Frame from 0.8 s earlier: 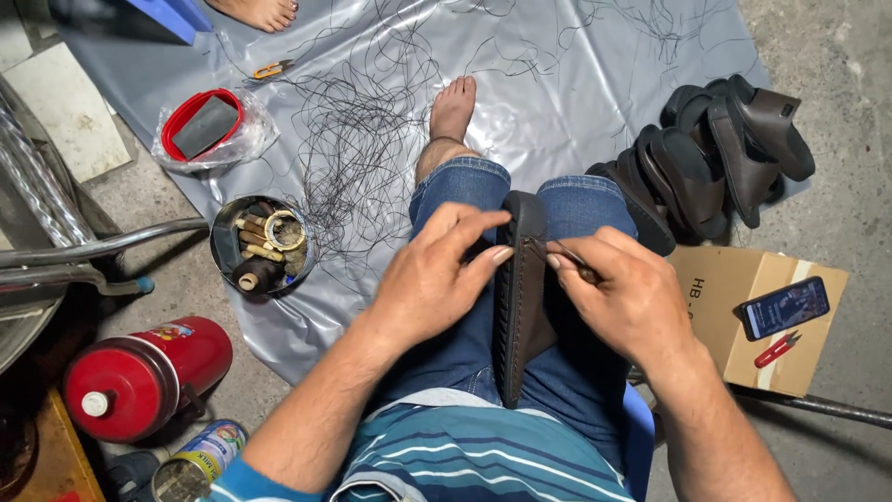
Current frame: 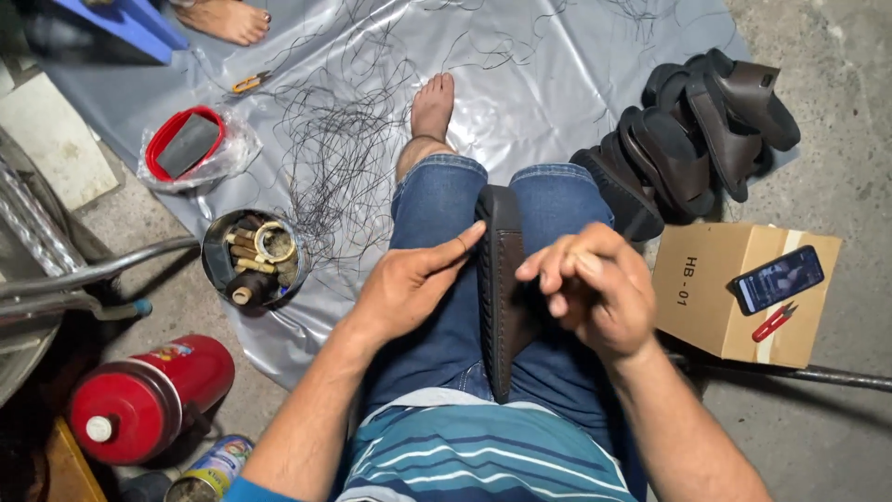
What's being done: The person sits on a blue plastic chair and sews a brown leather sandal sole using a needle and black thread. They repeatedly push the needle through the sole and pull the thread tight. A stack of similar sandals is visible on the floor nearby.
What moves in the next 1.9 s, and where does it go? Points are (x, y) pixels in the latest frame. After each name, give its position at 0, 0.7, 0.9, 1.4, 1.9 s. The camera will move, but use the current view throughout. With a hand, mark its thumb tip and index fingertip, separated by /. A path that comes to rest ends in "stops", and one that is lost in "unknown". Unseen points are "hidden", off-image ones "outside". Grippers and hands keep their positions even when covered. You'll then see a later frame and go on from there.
wooden-handled sewing awl: (585, 286) (600, 269) (608, 263) (737, 318) hidden
black stitching thread: (518, 244) (524, 248) (522, 244) (546, 257) (546, 257)
left hand: (463, 268)/(481, 228) (467, 288)/(452, 203) (474, 269)/(474, 225) (320, 226)/(328, 251) (466, 495)/(490, 466)
right hand: (578, 261)/(564, 276) (588, 236)/(577, 252) (593, 222)/(581, 243) (742, 271)/(727, 264) (768, 329)/(775, 322)

